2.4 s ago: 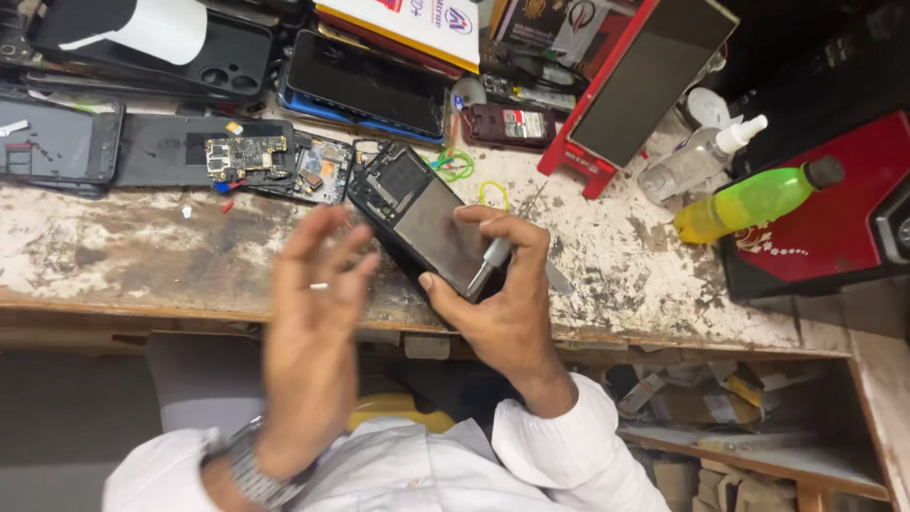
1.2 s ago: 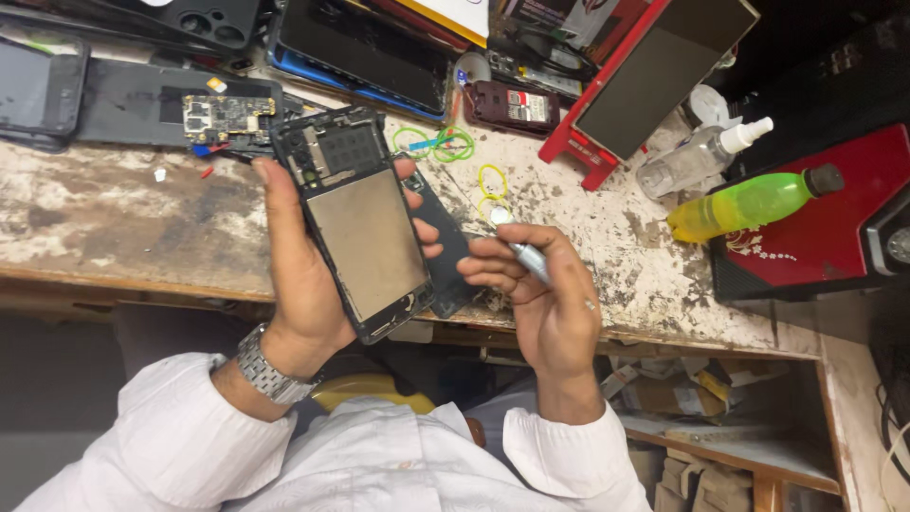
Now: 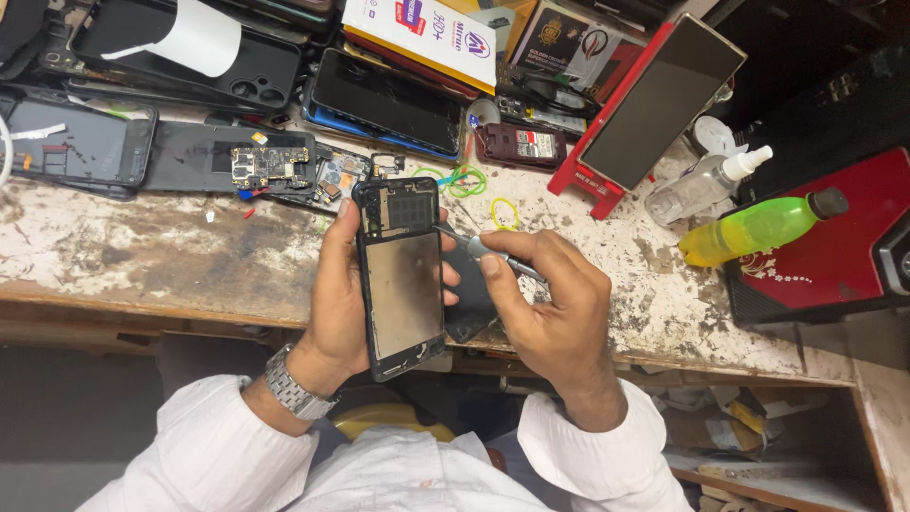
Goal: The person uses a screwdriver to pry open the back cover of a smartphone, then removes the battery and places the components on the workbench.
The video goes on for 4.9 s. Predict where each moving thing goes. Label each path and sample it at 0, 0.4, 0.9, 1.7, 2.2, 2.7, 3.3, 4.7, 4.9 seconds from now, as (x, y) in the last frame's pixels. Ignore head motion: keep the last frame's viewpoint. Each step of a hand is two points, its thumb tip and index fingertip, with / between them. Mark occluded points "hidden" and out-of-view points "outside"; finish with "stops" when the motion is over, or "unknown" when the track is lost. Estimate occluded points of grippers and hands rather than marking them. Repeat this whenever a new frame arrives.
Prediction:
black smartphone with exposed internals: (402, 277) (407, 282) (402, 274) (395, 262) (399, 264) (417, 319) (421, 302) stops
small gray precision screwdriver: (493, 256) (504, 255) (498, 239) (490, 214) (493, 232) (490, 273) (495, 272) (494, 258) (498, 261)
right hand: (490, 258)/(493, 239) (485, 247)/(491, 233) (467, 204)/(471, 191) (481, 221)/(487, 184) (477, 235)/(480, 216) (484, 280)/(483, 264) (488, 281)/(492, 265) (484, 267)/(501, 229) (481, 263)/(488, 241)

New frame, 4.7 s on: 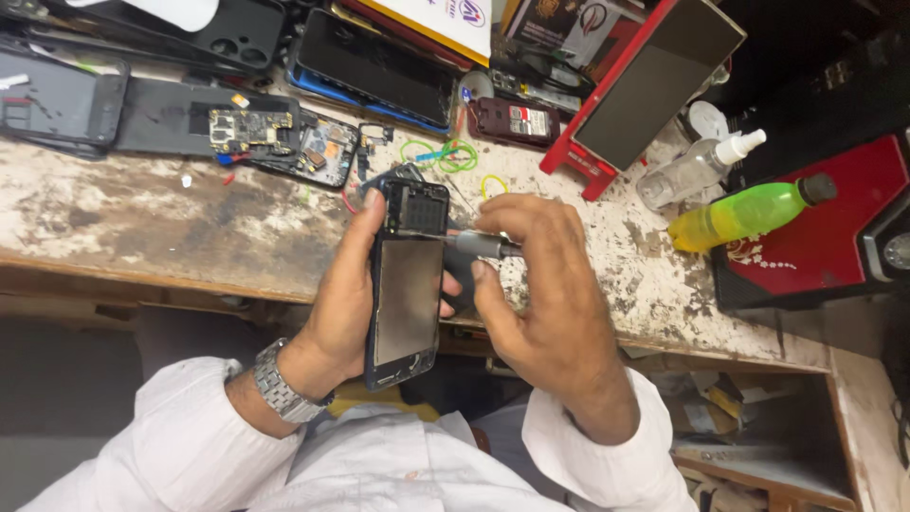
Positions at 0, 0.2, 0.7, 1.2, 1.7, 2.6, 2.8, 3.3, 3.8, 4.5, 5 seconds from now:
black smartphone with exposed internals: (407, 284) (408, 283) (408, 303) (413, 298) (415, 299) (419, 302) (419, 300) (419, 299) (408, 303) (416, 306) (419, 307)
small gray precision screwdriver: (485, 246) (489, 250) (487, 258) (506, 242) (495, 243) (502, 232) (499, 231) (497, 228) (518, 244) (508, 244) (509, 232)
left hand: (367, 197)/(450, 230) (365, 197)/(444, 230) (360, 216)/(449, 240) (372, 212)/(449, 196) (378, 214)/(449, 195) (386, 218)/(451, 199) (385, 218)/(451, 195) (385, 216)/(448, 194) (366, 219)/(454, 239) (375, 219)/(462, 236) (383, 223)/(464, 240)
right hand: (475, 255)/(494, 216) (471, 251)/(479, 229) (479, 266)/(477, 246) (498, 248)/(508, 231) (477, 245)/(488, 228) (483, 249)/(503, 194) (489, 243)/(504, 190) (490, 232)/(497, 202) (514, 259)/(506, 238) (504, 248)/(503, 234) (497, 245)/(518, 201)

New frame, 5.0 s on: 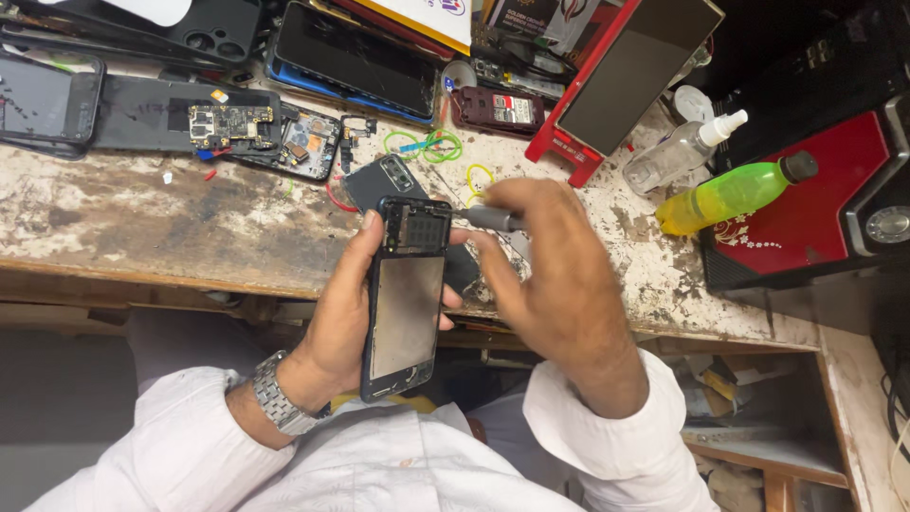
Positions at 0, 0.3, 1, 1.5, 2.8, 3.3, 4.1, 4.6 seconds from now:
black smartphone with exposed internals: (407, 297) (403, 297) (405, 294) (406, 296) (402, 298) (401, 297) (406, 304) (409, 324)
small gray precision screwdriver: (491, 218) (485, 223) (486, 217) (493, 213) (494, 222) (494, 222) (507, 233) hidden
left hand: (368, 214)/(451, 230) (367, 216)/(448, 230) (367, 208)/(445, 233) (381, 212)/(454, 240) (362, 211)/(442, 228) (360, 211)/(445, 231) (370, 221)/(445, 236) (386, 235)/(443, 260)
right hand: (479, 231)/(498, 186) (479, 220)/(481, 203) (476, 231)/(492, 179) (482, 219)/(483, 196) (485, 224)/(492, 198) (486, 234)/(482, 214) (493, 204)/(506, 175) (443, 242)/(443, 214)

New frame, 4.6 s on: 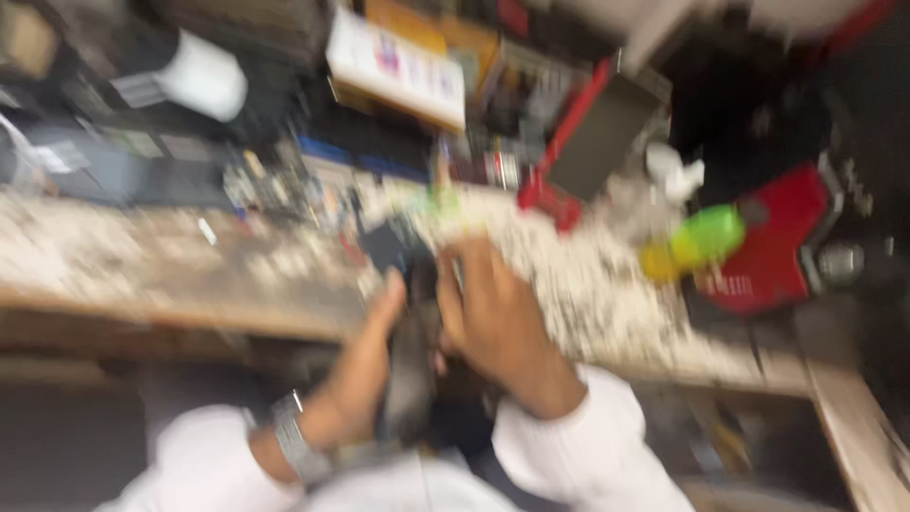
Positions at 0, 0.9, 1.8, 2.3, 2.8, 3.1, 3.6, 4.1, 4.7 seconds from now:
black smartphone with exposed internals: (411, 363) (388, 254) (384, 317) (388, 322) stops
small gray precision screwdriver: hidden hidden (526, 261) (484, 256) (469, 259) (473, 251) (474, 254) (481, 257) (474, 252)
left hand: (390, 281)/(442, 303) (336, 197)/(412, 206) (330, 245)/(419, 248) (338, 247)/(418, 232) (349, 256)/(422, 242) (343, 251)/(418, 234) (350, 253)/(421, 238) (352, 252)/(424, 247) (347, 251)/(421, 238)
right hand: (441, 285)/(441, 259) (444, 224)/(449, 205) (530, 198)/(507, 195) (474, 258)/(502, 237) (467, 259)/(463, 244) (464, 264)/(476, 219) (468, 267)/(470, 236) (471, 262)/(483, 219) (480, 275)/(467, 260)

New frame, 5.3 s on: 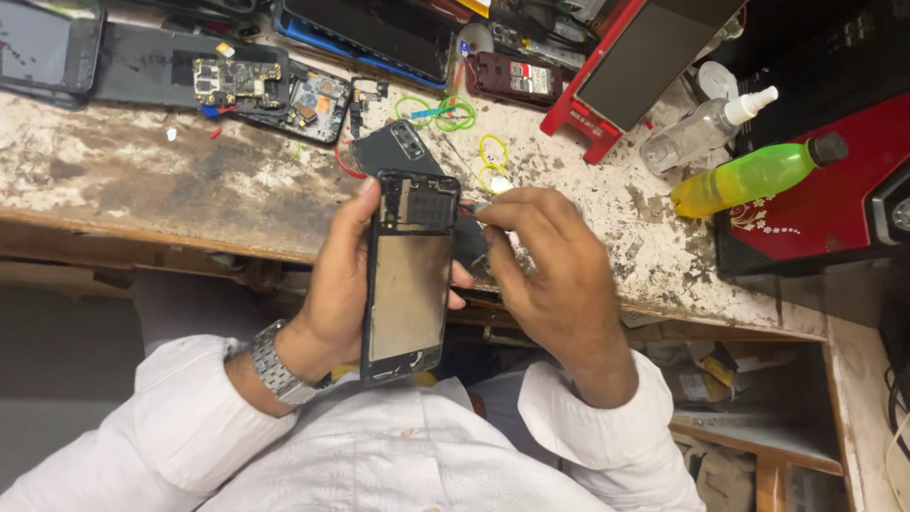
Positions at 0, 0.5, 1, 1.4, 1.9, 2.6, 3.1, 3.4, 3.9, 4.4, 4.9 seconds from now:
small gray precision screwdriver: (492, 216) (501, 224) (470, 209) (444, 198) (444, 201) (465, 199) (463, 190) (467, 184) (461, 174) (489, 191) (475, 231)
left hand: (366, 182)/(458, 212) (353, 173)/(451, 192) (352, 178)/(454, 203) (358, 180)/(449, 207) (374, 188)/(454, 216) (377, 181)/(457, 215) (375, 166)/(466, 216) (370, 164)/(455, 198) (365, 165)/(452, 198) (350, 172)/(450, 196) (354, 163)/(461, 185)
right hand: (493, 229)/(489, 213) (503, 236)/(512, 222) (477, 220)/(484, 204) (452, 211)/(458, 193) (453, 231)/(461, 198) (468, 203)/(467, 166) (464, 200)/(468, 155) (453, 200)/(481, 141) (470, 200)/(455, 185) (498, 213)/(488, 196) (487, 244)/(487, 224)

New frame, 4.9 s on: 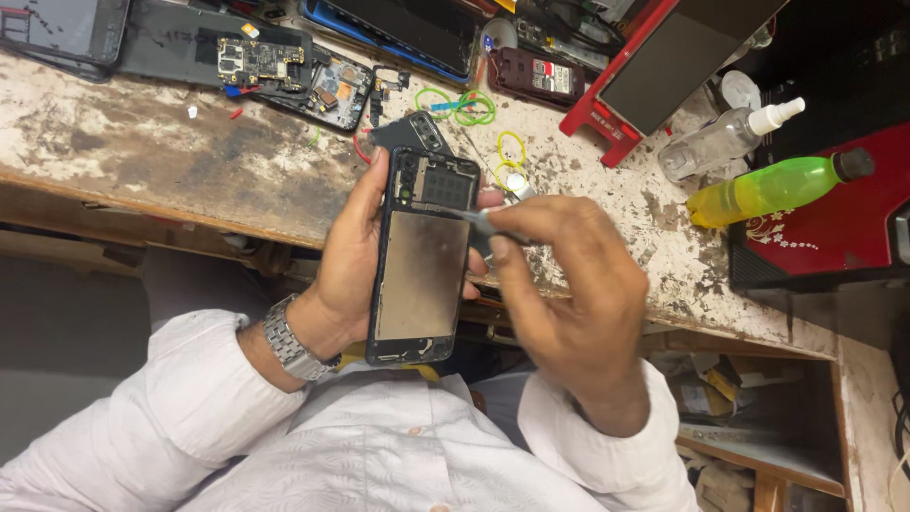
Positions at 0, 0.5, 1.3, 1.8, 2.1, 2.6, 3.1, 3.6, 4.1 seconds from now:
black smartphone with exposed internals: (422, 257) (422, 258) (422, 252) (424, 225) (421, 173) (426, 190) (423, 237) (411, 270) (436, 214)
small gray precision screwdriver: (493, 225) (456, 222) (438, 209) hidden hidden hidden (496, 207) (487, 222) (494, 265)
left hand: (374, 151)/(480, 179) (380, 156)/(459, 186) (384, 142)/(465, 185) (395, 130)/(463, 142) (375, 72)/(416, 69) (390, 85)/(437, 84) (374, 137)/(465, 179) (363, 179)/(458, 202) (355, 160)/(482, 160)
right hand: (505, 239)/(507, 218) (465, 241)/(467, 218) (454, 239)/(448, 198) (472, 216)/(457, 189) (439, 202)/(455, 162) (458, 201)/(483, 157) (498, 223)/(497, 206) (496, 238)/(494, 225) (484, 281)/(506, 285)

